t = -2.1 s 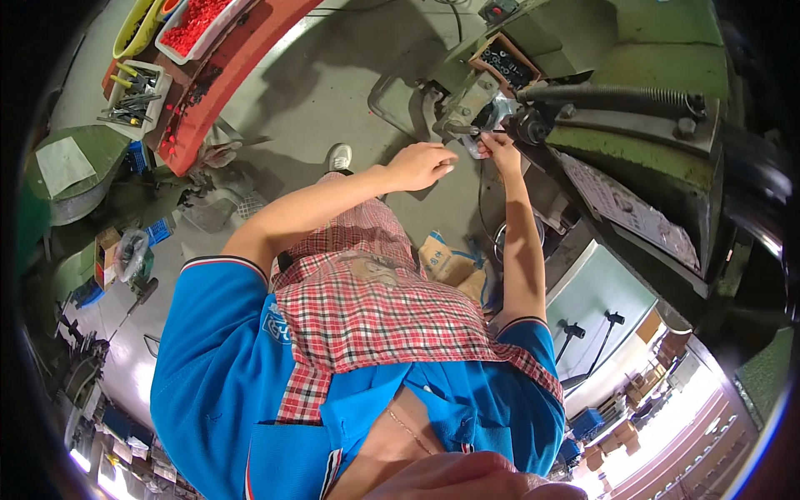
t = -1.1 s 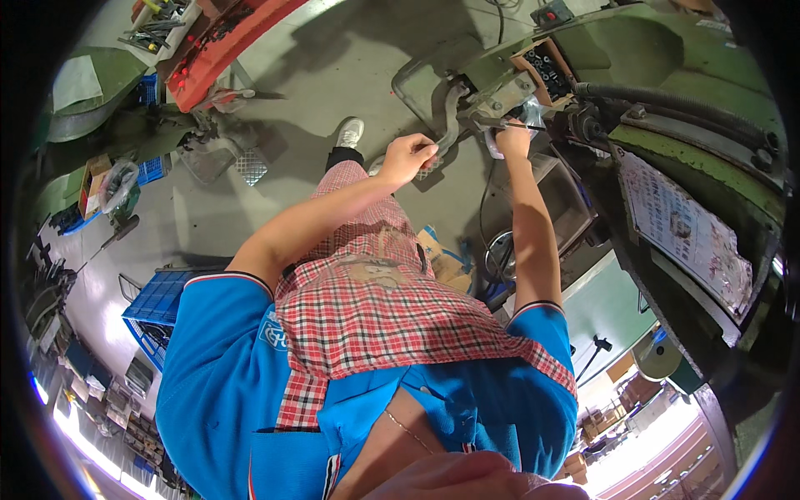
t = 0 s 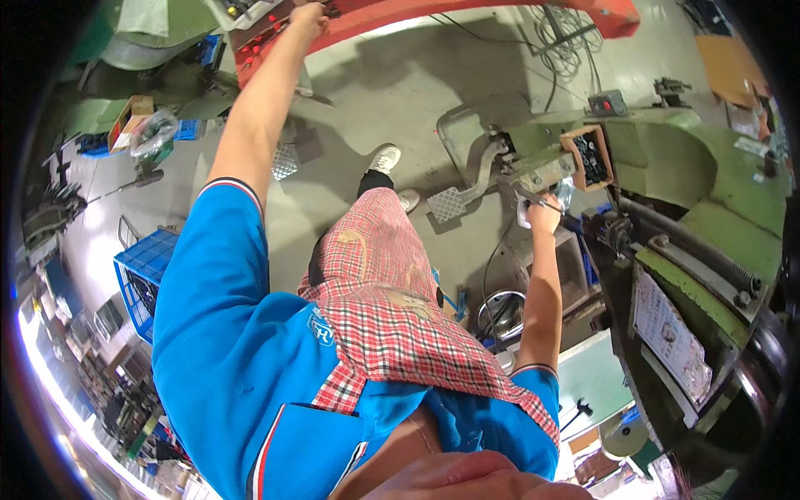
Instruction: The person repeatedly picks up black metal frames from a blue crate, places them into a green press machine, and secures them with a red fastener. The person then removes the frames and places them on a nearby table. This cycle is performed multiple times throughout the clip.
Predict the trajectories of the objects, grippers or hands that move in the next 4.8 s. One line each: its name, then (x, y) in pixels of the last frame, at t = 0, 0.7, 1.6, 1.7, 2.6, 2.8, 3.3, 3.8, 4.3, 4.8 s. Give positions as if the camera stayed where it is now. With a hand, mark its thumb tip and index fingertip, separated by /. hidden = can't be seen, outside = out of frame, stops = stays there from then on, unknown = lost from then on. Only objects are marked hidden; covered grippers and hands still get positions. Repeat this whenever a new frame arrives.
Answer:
black U-shaped handle tube with plastic end brackets: (574, 416) (574, 416) (574, 416) (574, 416) (563, 429) (447, 419) (209, 314) (215, 295) (140, 316) (73, 315)
black metal frame with crossbars: hidden hidden hidden hidden hidden hidden (207, 321) (215, 311) (139, 318) (145, 262)
left hand: (319, 4)/(321, 7) (336, 76)/(338, 76) (139, 164)/(136, 166) (138, 165)/(133, 170) (281, 277)/(278, 271) (300, 299)/(300, 291) (217, 323)/(218, 322) (217, 321)/(214, 320) (142, 338)/(143, 337) (145, 254)/(148, 248)
right hand: (537, 197)/(537, 196) (579, 205)/(575, 202) (496, 275)/(515, 270) (494, 293)/(512, 289) (541, 453)/(541, 453) (485, 460)/(496, 453) (223, 304)/(236, 301) (223, 296)/(231, 299) (178, 276)/(181, 270) (144, 248)/(135, 234)

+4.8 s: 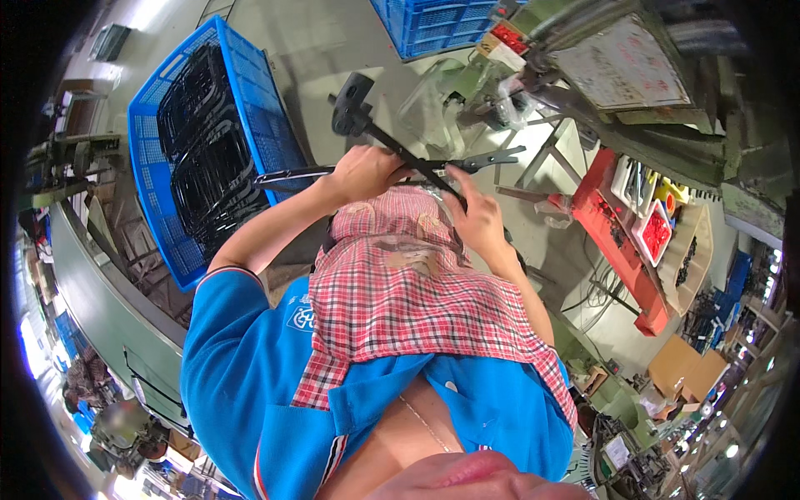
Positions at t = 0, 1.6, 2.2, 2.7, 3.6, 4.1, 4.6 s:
black U-shaped handle tube with plastic end brackets: (419, 165) (486, 132) (483, 128) (486, 136) (488, 142) (492, 131) (498, 139)
black metal frame with crossbars: (388, 171) (432, 98) (448, 102) (419, 90) (413, 95) (421, 85) (425, 84)
left hand: (409, 175)/(404, 165) (497, 75)/(489, 69) (546, 88)/(543, 70) (498, 111)/(498, 100) (464, 107)/(494, 103) (482, 102)/(498, 98) (491, 108)/(501, 96)
right hand: (447, 196)/(456, 168) (496, 158)/(512, 127) (500, 165)/(507, 136) (495, 155)/(502, 132) (494, 162)/(501, 136) (496, 156)/(506, 133) (504, 161)/(512, 140)

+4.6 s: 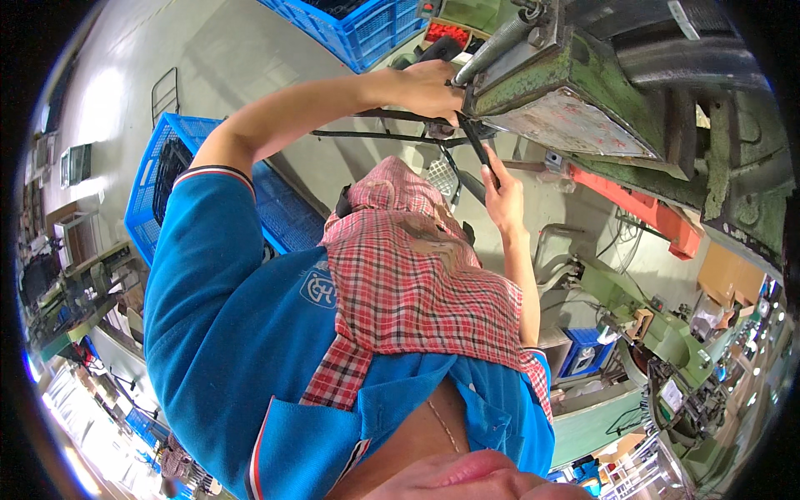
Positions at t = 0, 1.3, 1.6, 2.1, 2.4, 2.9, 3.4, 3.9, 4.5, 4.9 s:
black metal frame with crossbars: (388, 125) (379, 133) (381, 131) (388, 137) (388, 143) (398, 142) (382, 145) stops
small red plastic fastener: hidden hidden hidden hidden hidden hidden (448, 43) (465, 120) (466, 121) (463, 141)
left hand: (457, 124)/(463, 105) (372, 130)/(378, 123) (374, 126)/(381, 121) (402, 117)/(388, 112) (444, 34)/(442, 30) (463, 40)/(475, 33) (452, 56)/(447, 41) (463, 137)/(461, 108) (376, 153)/(378, 139) (375, 149)/(378, 136)
right hand: (487, 170)/(489, 146) (482, 173)/(488, 152) (489, 168)/(492, 149) (486, 176)/(491, 154) (479, 183)/(484, 163) (485, 182)/(492, 164) (486, 170)/(488, 148) (484, 168)/(486, 147) stops

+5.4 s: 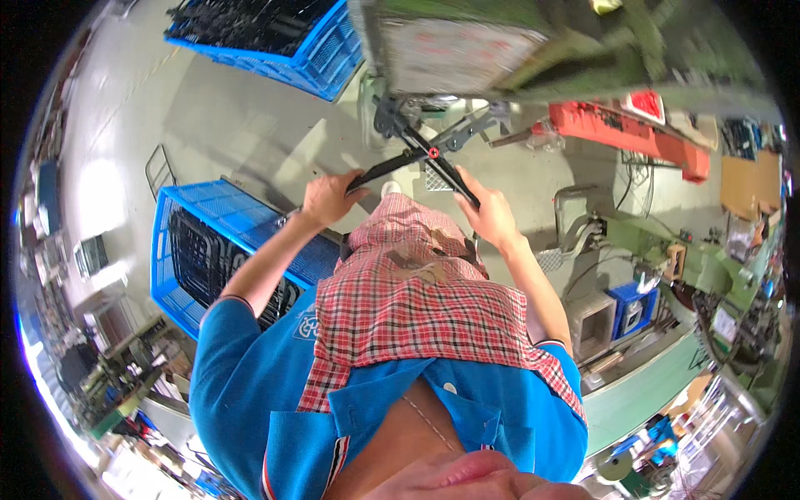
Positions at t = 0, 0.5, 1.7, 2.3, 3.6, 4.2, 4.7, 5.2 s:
black U-shaped handle tube with plastic end brackets: (448, 172) (548, 210) (639, 304) (665, 281) (654, 277) (653, 281) stops
black metal frame with crossbars: (381, 169) (417, 235) (622, 280) (654, 249) (641, 260) (658, 253) (658, 255) (657, 248)
left hand: (363, 189)/(358, 172) (386, 233)/(373, 237) (637, 308)/(649, 311) (666, 267)/(676, 260) (667, 256)/(665, 255) (676, 280)/(676, 275) (673, 285)/(673, 281) (658, 265)/(673, 273)
right hand: (464, 194)/(460, 165) (509, 201)/(489, 181) (630, 300)/(636, 303) (659, 292)/(666, 293) (649, 289)/(656, 290) (654, 284)/(660, 283) (658, 282)/(662, 287) (661, 283)/(670, 283)

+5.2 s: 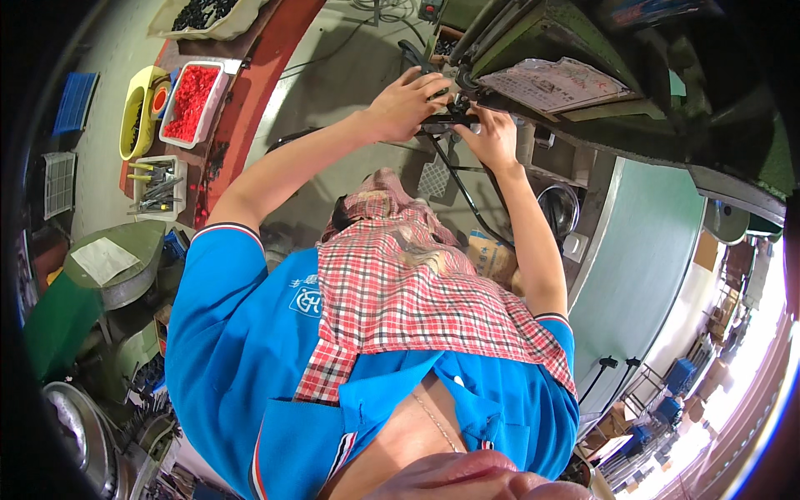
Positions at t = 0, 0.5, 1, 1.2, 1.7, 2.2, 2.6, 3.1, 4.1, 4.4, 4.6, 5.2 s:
black U-shaped handle tube with plastic end brackets: (456, 144) (477, 147) (470, 143) (466, 143) (468, 146) (469, 140) (473, 138) (511, 277) (654, 197) stops
black metal frame with crossbars: (381, 130) (358, 120) (356, 115) (356, 115) (378, 118) (377, 118) (381, 118) (418, 224) (661, 192) stops
left hand: (421, 125)/(450, 95) (425, 105)/(453, 94) (421, 102)/(453, 99) (423, 107)/(449, 91) (405, 108)/(399, 101) (405, 113)/(397, 108) (405, 111)/(394, 107) (413, 235)/(423, 219) (352, 220)/(356, 206) (322, 229)/(322, 217) (331, 210)/(335, 199) (457, 143)/(457, 133)
right hand: (458, 125)/(468, 107) (464, 116)/(464, 98) (458, 111)/(458, 95) (457, 114)/(463, 98) (478, 164)/(483, 160) (482, 164)/(490, 159) (483, 164)/(491, 159) (497, 300)/(503, 294) (466, 116)/(468, 114) (468, 113)/(473, 113) (474, 115)/(478, 113) (473, 121)/(472, 129)

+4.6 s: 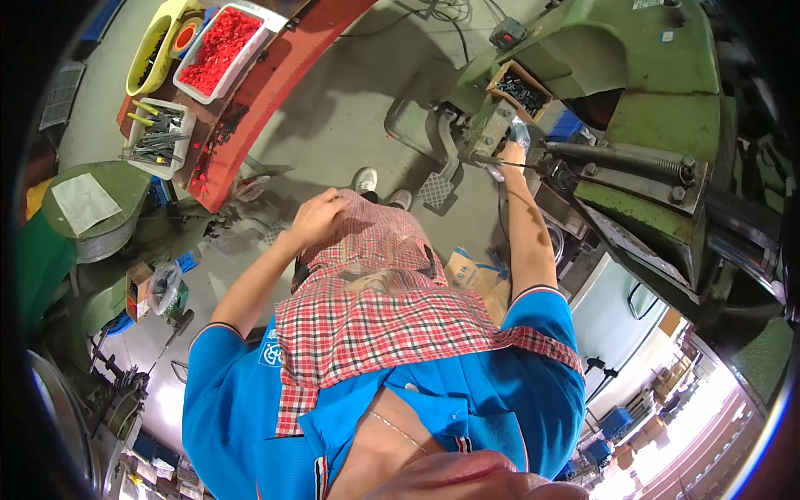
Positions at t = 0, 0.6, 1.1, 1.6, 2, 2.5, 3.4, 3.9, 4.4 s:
left hand: (341, 215)/(347, 203) (486, 183)/(487, 171) (502, 171)/(502, 164) (279, 119)/(283, 121) (230, 108)/(225, 107) (225, 104)/(219, 100) (203, 181)/(205, 182) (159, 358)/(159, 355) (156, 327)/(153, 330)
right hand: (499, 147)/(504, 146) (504, 162)/(500, 168) (509, 166)/(503, 169) (528, 163)/(521, 153) (530, 167)/(522, 160) (522, 161)/(515, 155) (538, 151)/(534, 143) (491, 175)/(498, 163) (501, 250)/(504, 243)

